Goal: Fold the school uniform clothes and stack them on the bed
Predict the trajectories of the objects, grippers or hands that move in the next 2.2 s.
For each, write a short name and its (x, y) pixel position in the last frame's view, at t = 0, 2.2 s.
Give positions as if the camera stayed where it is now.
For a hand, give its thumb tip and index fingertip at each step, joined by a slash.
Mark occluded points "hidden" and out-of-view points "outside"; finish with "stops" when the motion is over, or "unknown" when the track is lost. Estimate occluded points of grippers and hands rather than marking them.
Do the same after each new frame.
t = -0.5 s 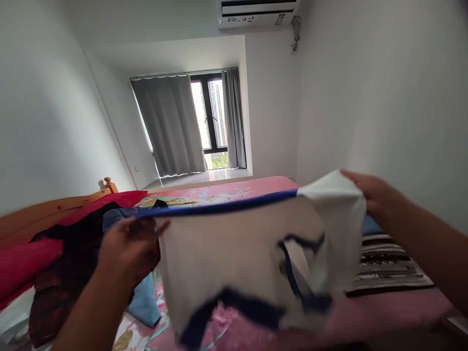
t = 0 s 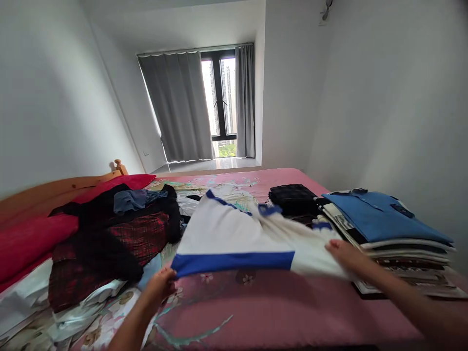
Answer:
white long-sleeve uniform shirt with blue panels: (245, 239) (249, 269)
right hand: (325, 245)/(329, 254) (324, 274)/(324, 278)

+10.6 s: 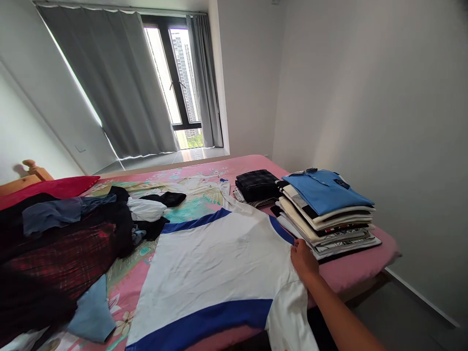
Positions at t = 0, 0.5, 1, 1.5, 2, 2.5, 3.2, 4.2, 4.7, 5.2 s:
right hand: (293, 246)/(293, 242) (267, 270)/(271, 253) (241, 276)/(237, 266) (271, 267)/(272, 252) (240, 255)/(238, 242) (246, 255)/(243, 238) (245, 252)/(242, 237) (258, 247)/(260, 235) (259, 269)/(260, 253) (308, 304)/(314, 285)

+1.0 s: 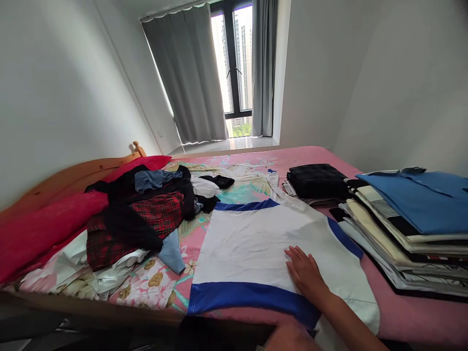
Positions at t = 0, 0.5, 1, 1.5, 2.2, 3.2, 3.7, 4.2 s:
left hand: (285, 303)/(289, 297) (220, 267)/(212, 252) (242, 245)/(237, 232) (238, 228)/(237, 219) (238, 211)/(232, 203) (229, 251)/(226, 238) (231, 270)/(228, 253) (189, 304)/(187, 284)
right hand: (289, 262)/(284, 251) (324, 265)/(326, 251) (288, 243)/(285, 231) (293, 245)/(291, 228) (292, 242)/(290, 226) (310, 241)/(313, 230) (308, 262)/(311, 247) (374, 321)/(384, 305)

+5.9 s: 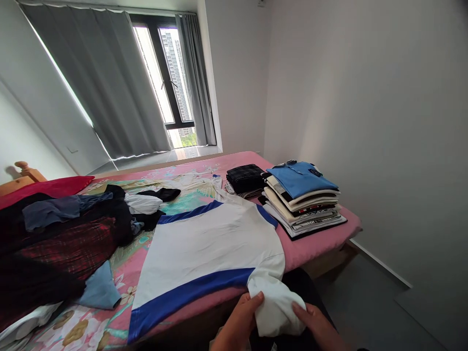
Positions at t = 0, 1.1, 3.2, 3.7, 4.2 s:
left hand: (265, 291)/(275, 296) (276, 291)/(285, 307) outside/(141, 328) (131, 341)/(139, 325) (137, 304)/(138, 298)
right hand: (294, 300)/(284, 309) (299, 278)/(286, 270) unknown

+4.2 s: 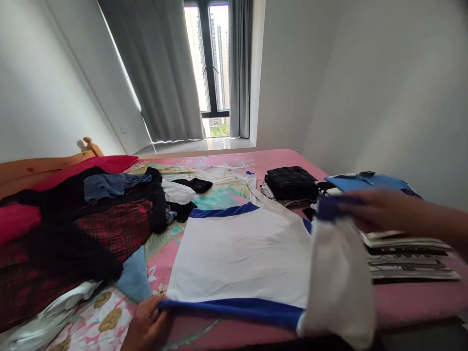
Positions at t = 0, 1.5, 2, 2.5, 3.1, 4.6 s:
white long-sleeve uniform shirt with blue panels: (249, 258) (247, 244) (249, 251) (251, 262) stops
left hand: (168, 307)/(168, 299) (176, 278)/(179, 275) (178, 281)/(177, 285) unknown
right hand: (343, 201)/(349, 208) (323, 268)/(324, 271) (328, 273)/(328, 280) (337, 296)/(343, 303) (291, 311)/(286, 306) (271, 274)/(271, 278)

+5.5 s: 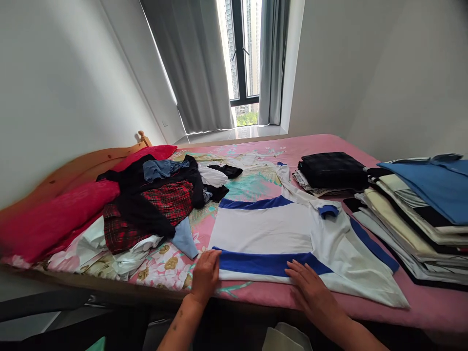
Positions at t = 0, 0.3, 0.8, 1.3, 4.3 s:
white long-sleeve uniform shirt with blue panels: (282, 240) (283, 240) (280, 240) (283, 234) (309, 224)
left hand: (217, 260)/(223, 252) (240, 271)/(235, 251) (235, 267)/(227, 248) (242, 258)/(239, 245) (297, 158)/(295, 159)
right hand: (293, 288)/(284, 273) (281, 292)/(275, 268) (288, 294)/(283, 266) (412, 304)/(407, 292) (409, 283)/(408, 286)

